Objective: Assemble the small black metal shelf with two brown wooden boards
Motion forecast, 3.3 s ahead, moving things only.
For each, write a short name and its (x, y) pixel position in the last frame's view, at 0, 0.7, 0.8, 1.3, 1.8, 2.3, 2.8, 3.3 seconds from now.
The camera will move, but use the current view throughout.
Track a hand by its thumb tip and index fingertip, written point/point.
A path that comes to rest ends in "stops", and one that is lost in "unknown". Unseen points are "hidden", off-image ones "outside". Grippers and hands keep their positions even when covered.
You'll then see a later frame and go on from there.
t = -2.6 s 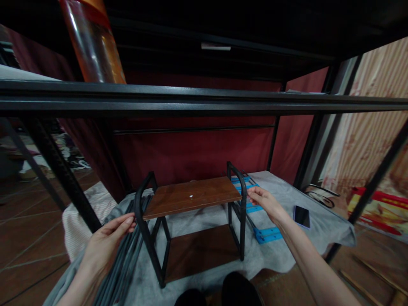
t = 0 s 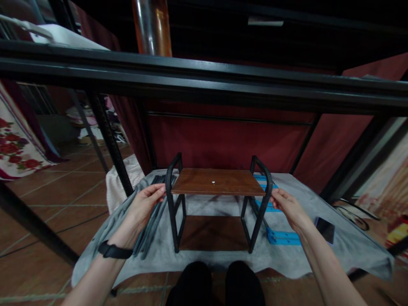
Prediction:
small metal screw: (272, 192) (271, 195) (271, 194) (272, 197) (271, 203) hidden hidden hidden
left hand: (167, 190)/(166, 187) (170, 195)/(167, 189) (170, 195)/(166, 190) (163, 200)/(167, 191) (163, 214)/(171, 203) (163, 220)/(167, 222) (163, 235)/(164, 234) (161, 268)/(164, 268)
right hand: (270, 190)/(271, 197) (270, 192)/(271, 196) (271, 193)/(271, 196) (271, 196)/(271, 197) (269, 203)/(269, 203) (269, 209)/(269, 206) (272, 225)/(272, 222) (277, 275)/(272, 270)

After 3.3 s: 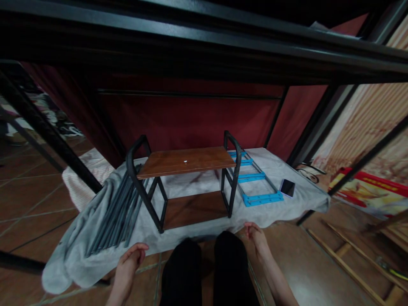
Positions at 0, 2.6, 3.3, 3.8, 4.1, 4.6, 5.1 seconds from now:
small metal screw: hidden hidden (128, 177) (129, 178) (128, 176) (128, 176) (133, 186)
left hand: (143, 250)/(147, 249) (182, 238)/(192, 234) (127, 177)/(131, 174) (130, 178)/(128, 176) (130, 176)/(128, 175) (129, 176)/(127, 176) (130, 185)/(134, 186)
right hand: (249, 229)/(246, 227) (211, 228)/(206, 228) (243, 165)/(240, 171) (239, 159)/(241, 166) (240, 162)/(241, 167) stops

